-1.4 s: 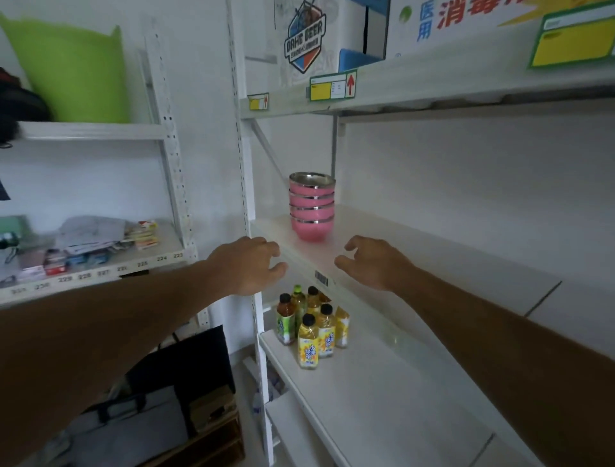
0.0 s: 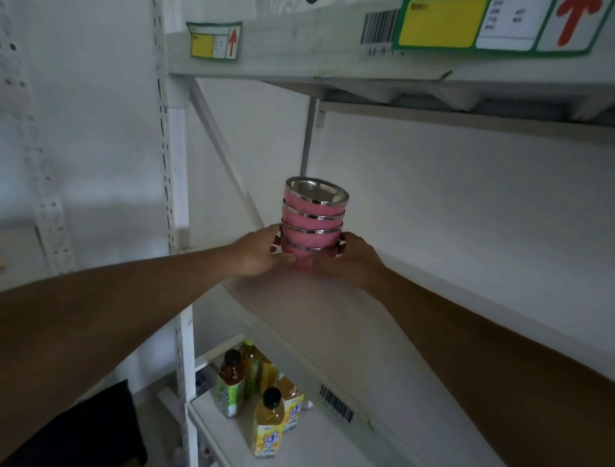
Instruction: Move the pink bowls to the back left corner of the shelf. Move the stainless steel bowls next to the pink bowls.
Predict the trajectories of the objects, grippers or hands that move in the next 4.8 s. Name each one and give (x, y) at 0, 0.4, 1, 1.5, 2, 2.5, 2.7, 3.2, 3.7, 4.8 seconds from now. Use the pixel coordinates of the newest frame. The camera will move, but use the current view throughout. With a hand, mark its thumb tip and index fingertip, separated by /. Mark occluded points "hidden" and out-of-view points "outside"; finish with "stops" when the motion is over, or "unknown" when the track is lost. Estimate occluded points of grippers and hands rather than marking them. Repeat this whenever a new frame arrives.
stack of pink bowls: (313, 221) (315, 222) (342, 210) stops
left hand: (297, 258)/(293, 235) (285, 251)/(292, 247) (308, 238)/(311, 226) (312, 246)/(309, 234) (311, 269)/(303, 248) (395, 410)/(357, 342) outside/(412, 442) unknown
right hand: (298, 260)/(316, 241) (336, 246)/(334, 247) (354, 232)/(347, 227) (358, 253)/(365, 242) (370, 288)/(381, 274) (488, 419)/(477, 366) outside/(545, 457) unknown

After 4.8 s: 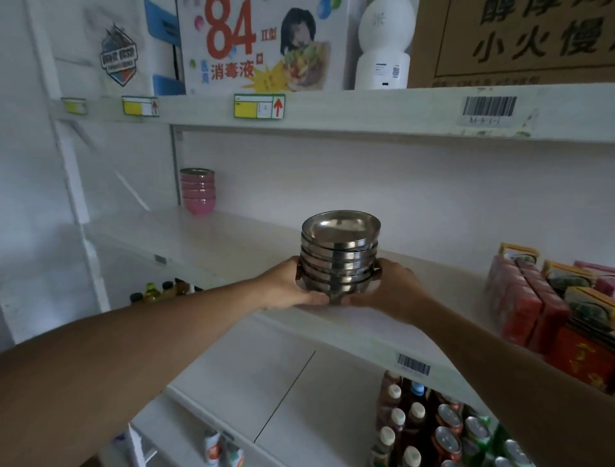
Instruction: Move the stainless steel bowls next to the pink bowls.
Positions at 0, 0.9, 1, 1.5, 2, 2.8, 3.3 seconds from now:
stack of stainless steel bowls: (339, 255) (173, 216) (178, 213) (204, 209) (204, 208) (228, 199) (231, 198)
left hand: (333, 300)/(325, 271) (156, 251)/(160, 234) (165, 245)/(170, 228) (192, 233)/(194, 219) (186, 235)/(192, 220) (204, 215)/(206, 208) (199, 219)/(202, 221)
right hand: (340, 300)/(354, 270) (167, 252)/(180, 235) (174, 243)/(180, 226) (201, 236)/(209, 222) (193, 233)/(217, 219) (233, 216)/(239, 208) (234, 222)/(246, 211)

